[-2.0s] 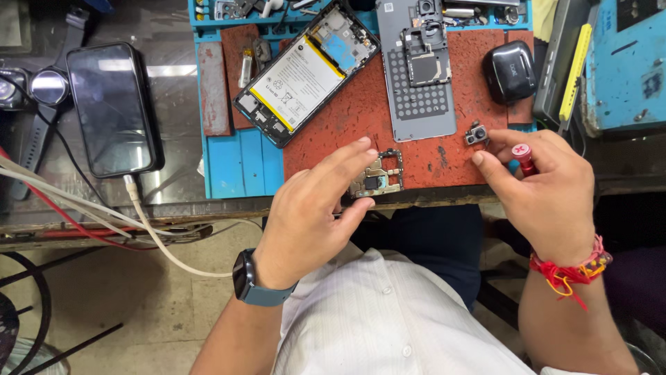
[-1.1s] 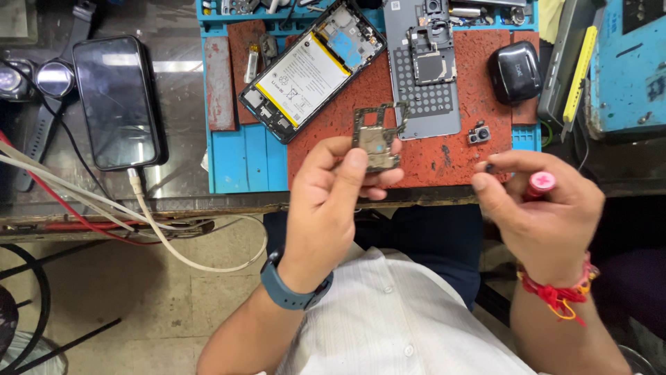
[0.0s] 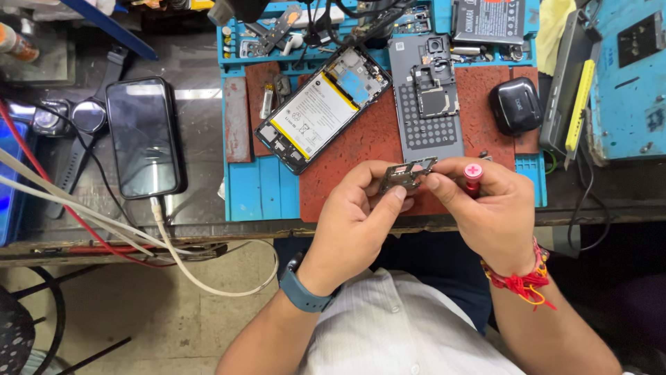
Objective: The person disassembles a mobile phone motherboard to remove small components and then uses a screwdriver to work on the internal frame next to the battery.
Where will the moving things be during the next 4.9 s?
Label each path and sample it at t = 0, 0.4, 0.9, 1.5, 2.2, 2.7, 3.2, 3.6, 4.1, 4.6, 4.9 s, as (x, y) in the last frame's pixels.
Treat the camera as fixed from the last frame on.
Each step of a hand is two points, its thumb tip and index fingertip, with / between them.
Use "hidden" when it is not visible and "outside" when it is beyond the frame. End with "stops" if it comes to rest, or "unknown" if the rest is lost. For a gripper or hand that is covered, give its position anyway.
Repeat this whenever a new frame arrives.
phone motherboard: (404, 177) (408, 172) (410, 176) (409, 177) (406, 186) (403, 191) (400, 183) stops
red screwdriver: (472, 182) (476, 178) (478, 170) (476, 173) (480, 180) (482, 181) (601, 178) (529, 174) (508, 177) (503, 180) (495, 187)
left hand: (401, 190)/(410, 175) (408, 186)/(415, 168) (411, 190)/(416, 174) (419, 190)/(421, 173) (418, 191)/(420, 180) (415, 196)/(416, 193) (414, 193)/(415, 180) (416, 191)/(413, 194) (419, 188)/(421, 180) stops
right hand: (432, 176)/(432, 170) (437, 179)/(435, 169) (436, 180)/(437, 173) (431, 181)/(443, 168) (435, 193)/(449, 179) (438, 193)/(451, 182) (555, 183)/(568, 177) (487, 179)/(497, 154) (472, 182)/(486, 157) (461, 175)/(483, 164) (477, 178)/(478, 161)

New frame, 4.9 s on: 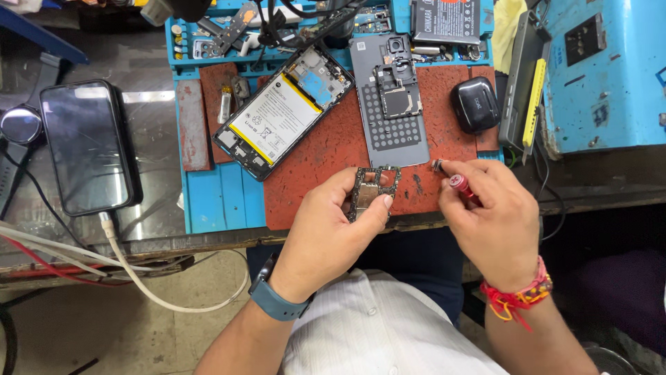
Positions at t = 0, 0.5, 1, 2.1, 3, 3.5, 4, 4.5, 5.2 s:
phone motherboard: (375, 190) (376, 192) (370, 195) (370, 206) (374, 206) (380, 206) (383, 209) stops
red screwdriver: (465, 190) (487, 174) (476, 186) (428, 228) (430, 214) (434, 207) (442, 200) (443, 198) (448, 203)
larger rear camera module: (438, 167) (442, 168) (446, 170) (392, 204) (394, 201) (398, 199) (402, 200) stops
left hand: (387, 198)/(388, 188) (388, 203)/(390, 188) (388, 210)/(386, 176) (392, 228)/(399, 209) (390, 225)/(400, 197) (389, 224)/(398, 184) (391, 229)/(398, 189) (389, 231)/(401, 199) (394, 221)/(393, 214)
right hand: (448, 182)/(447, 164) (459, 159)/(465, 143) (444, 180)/(455, 164) (409, 221)/(399, 204) (401, 213)/(406, 192) (401, 219)/(400, 181) (402, 216)/(401, 186) (409, 223)/(409, 184) (411, 226)/(412, 191)

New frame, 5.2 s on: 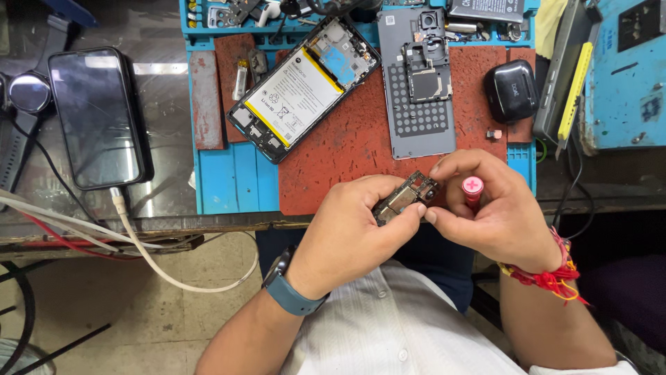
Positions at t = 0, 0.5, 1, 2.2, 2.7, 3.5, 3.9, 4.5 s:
red screwdriver: (472, 194) (476, 196) (482, 213) (482, 208) (483, 207) (483, 221) (454, 240) (440, 240)
larger rear camera module: (429, 191) (427, 195) (422, 189) (421, 188) (421, 191) (424, 183) (421, 177) (417, 176)
left hand: (416, 210)/(413, 202) (416, 213)/(412, 207) (414, 208)/(416, 197) (416, 212)/(418, 194) (419, 213)/(422, 194) (415, 203)/(420, 178) (406, 205)/(417, 180) (405, 208)/(416, 186)
right hand: (430, 216)/(435, 179) (436, 212)/(435, 181) (428, 207)/(435, 179) (430, 202)/(437, 182) (431, 201)/(436, 183) (433, 198)/(446, 184) (423, 202)/(424, 189) (418, 199)/(419, 191)

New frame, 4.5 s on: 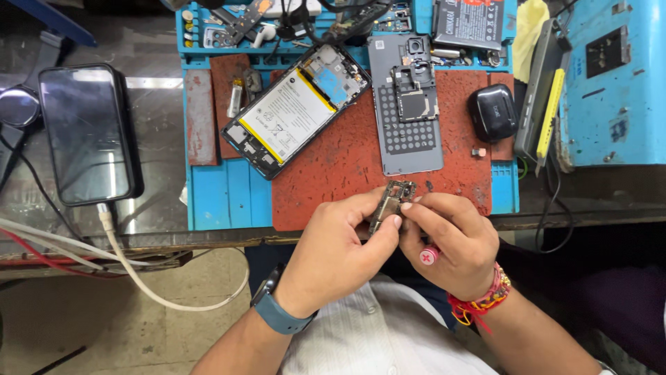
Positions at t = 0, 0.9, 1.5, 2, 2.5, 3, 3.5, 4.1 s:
red screwdriver: (430, 253) (430, 253) (424, 253) (426, 250) (471, 206) (464, 182) (470, 172) (458, 187)
left hand: (395, 222)/(406, 201) (397, 216)/(412, 203) (395, 211)/(414, 196) (393, 219)/(411, 200) (393, 209)/(410, 181) (402, 213)/(414, 200) (403, 213)/(416, 200) (396, 214)/(409, 197)
right hand: (408, 213)/(409, 206) (412, 212)/(409, 202) (411, 210)/(404, 195) (410, 211)/(404, 197) (432, 194)/(441, 166) (430, 190)/(420, 189) (442, 192)/(436, 167) (415, 203)/(417, 173)

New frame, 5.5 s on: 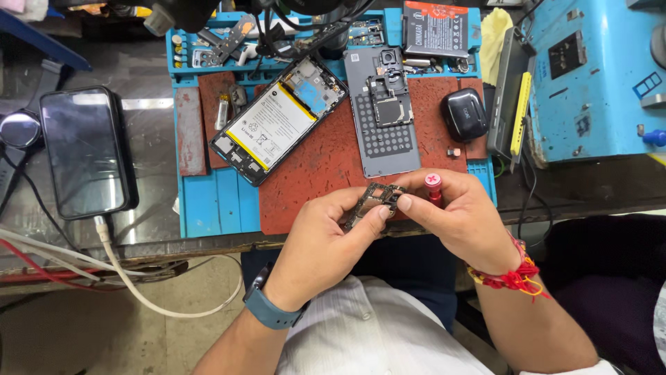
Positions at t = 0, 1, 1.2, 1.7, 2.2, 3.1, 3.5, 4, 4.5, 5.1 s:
red screwdriver: (434, 190) (476, 160) (476, 178) (446, 186) (475, 190) (431, 195) (411, 210) (410, 240) (403, 242) (410, 232)
larger rear camera module: (391, 201) (385, 194) (387, 201) (383, 206) (390, 214) (367, 216) (365, 222) (365, 220) (364, 220) (371, 231)
tiny camera module: (454, 152) (440, 166) (437, 169) (402, 190) (434, 191) (394, 196) (380, 212) (381, 216) hidden hidden
left hand: (385, 213)/(392, 200) (375, 208)/(385, 191) (377, 214)/(386, 207) (380, 216)/(383, 206) (378, 235)/(379, 180) (377, 231)/(350, 154) (374, 246)/(366, 165) (372, 242)/(364, 167) (375, 236)/(366, 169) (382, 249)/(365, 169)
right hand: (407, 201)/(394, 192) (450, 150)/(453, 149) (445, 171)/(445, 167) (415, 193)/(409, 188) (437, 200)/(437, 187) (399, 205)/(394, 187) (391, 223)/(380, 206) (391, 228)/(385, 219) (390, 227)/(383, 219) (391, 227)/(395, 212)

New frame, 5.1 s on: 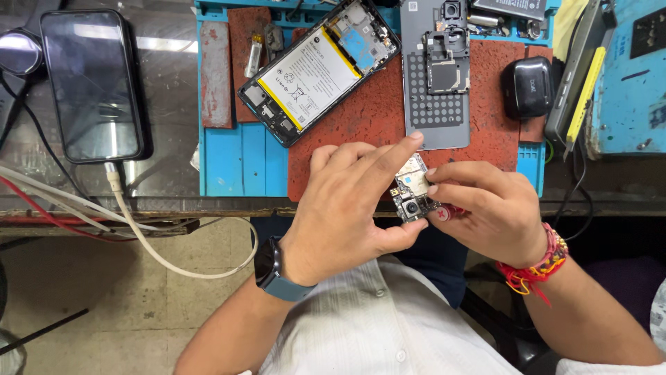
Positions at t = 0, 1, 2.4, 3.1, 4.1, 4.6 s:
red screwdriver: (447, 213) (444, 212) (445, 208) (527, 105) (515, 126) (515, 126)
left hand: (417, 227)/(418, 136) (412, 214)/(424, 188) (411, 208)/(420, 194) stops
right hand: (425, 205)/(435, 189) (425, 197)/(433, 189) (423, 199)/(438, 187) (527, 117)/(552, 80) (441, 203)/(439, 183) (439, 203)/(437, 183)

